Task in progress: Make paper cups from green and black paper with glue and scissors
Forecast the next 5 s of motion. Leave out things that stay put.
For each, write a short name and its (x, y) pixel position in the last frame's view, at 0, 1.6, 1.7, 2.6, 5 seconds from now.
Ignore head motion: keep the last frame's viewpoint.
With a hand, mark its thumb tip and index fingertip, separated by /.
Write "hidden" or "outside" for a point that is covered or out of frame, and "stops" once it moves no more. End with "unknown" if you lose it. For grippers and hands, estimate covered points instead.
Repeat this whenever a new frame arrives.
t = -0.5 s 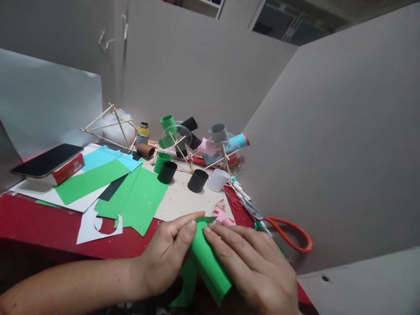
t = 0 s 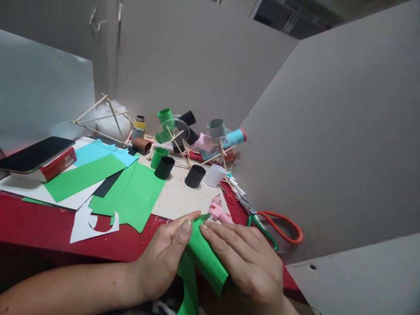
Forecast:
green paper tube with attached base sheet: (206, 256) (219, 246) (225, 240) (208, 249) (210, 240)
right hand: (217, 245)/(202, 230) (225, 234)/(211, 224) (229, 229)/(215, 218) (218, 238)/(204, 229) (231, 236)/(212, 221)

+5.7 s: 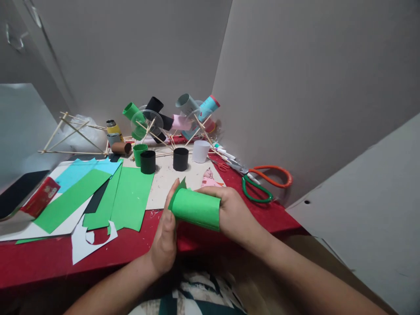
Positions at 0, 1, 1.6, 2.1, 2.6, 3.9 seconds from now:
green paper tube with attached base sheet: (194, 208) (195, 223) (199, 228) (202, 234) (202, 201) (188, 206)
left hand: (166, 203)/(175, 184) (165, 193)/(190, 186) (174, 197)/(198, 193) (184, 197)/(204, 194) (158, 188)/(180, 180) (167, 202)/(165, 185)
right hand: (197, 204)/(187, 210) (205, 211)/(182, 195) (198, 214)/(191, 215) (197, 218)/(191, 222) (208, 193)/(194, 193) (192, 202)/(191, 216)

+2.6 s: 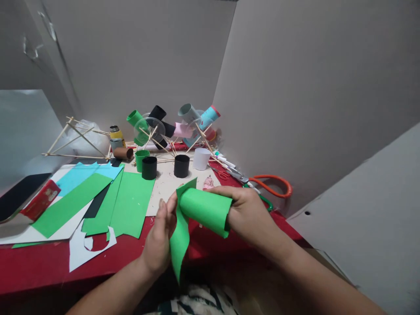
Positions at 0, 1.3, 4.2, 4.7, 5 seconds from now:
green paper tube with attached base sheet: (203, 209) (189, 214) (144, 194) (139, 192) (137, 191)
small red-handled scissors: (222, 172) (222, 172) (222, 172) (219, 169) (228, 154)
left hand: (160, 195)/(181, 188) (168, 210)/(166, 192) (142, 194)/(142, 189) unknown
right hand: (209, 201)/(195, 201) (193, 210)/(192, 224) (219, 175)/(222, 171) (219, 172)/(221, 169) (223, 159)/(229, 167)

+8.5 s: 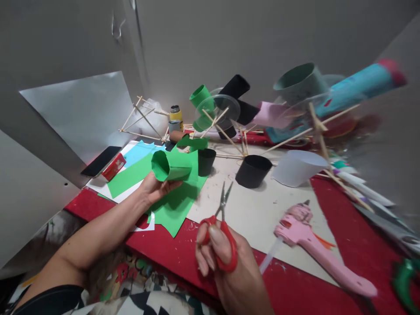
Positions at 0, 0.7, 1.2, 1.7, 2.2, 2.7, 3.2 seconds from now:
green paper tube with attached base sheet: (172, 166) (160, 166) (156, 167) (164, 177) (172, 182) (181, 188) (179, 190)
small red-handled scissors: (220, 226) (189, 217) (181, 203) (195, 208) (212, 230) (218, 225) (222, 226)
left hand: (170, 166)/(175, 158) (158, 166)/(161, 153) (156, 167)/(155, 159) (162, 170)/(169, 173) unknown
right hand: (205, 226)/(197, 244) (168, 219)/(186, 230) (168, 204)/(186, 213) (176, 210)/(198, 226) (191, 236)/(212, 248) (200, 229)/(219, 244) (201, 226)/(228, 249)

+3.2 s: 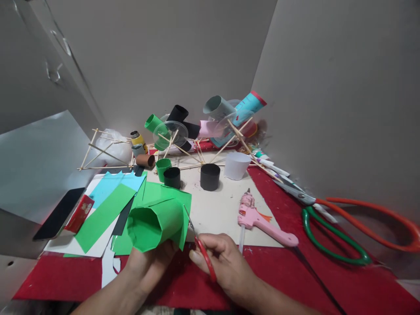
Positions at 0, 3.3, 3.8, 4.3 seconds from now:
green paper tube with attached base sheet: (156, 224) hidden (157, 245) (156, 248)
right hand: (182, 255)/(210, 265) (186, 263)/(210, 270) (184, 256)/(208, 269) (182, 256)/(209, 269)

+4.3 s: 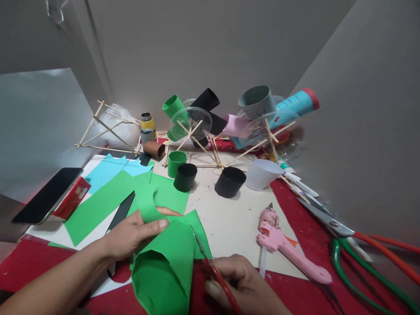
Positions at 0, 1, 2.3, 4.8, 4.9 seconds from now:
green paper tube with attached base sheet: (167, 267) (163, 272) (159, 215) hidden (226, 249)
small red-handled scissors: (213, 270) (209, 273) (237, 262) outside outside
right hand: (204, 288)/(229, 300) (203, 296)/(225, 307) (229, 273)/(238, 308) outside outside

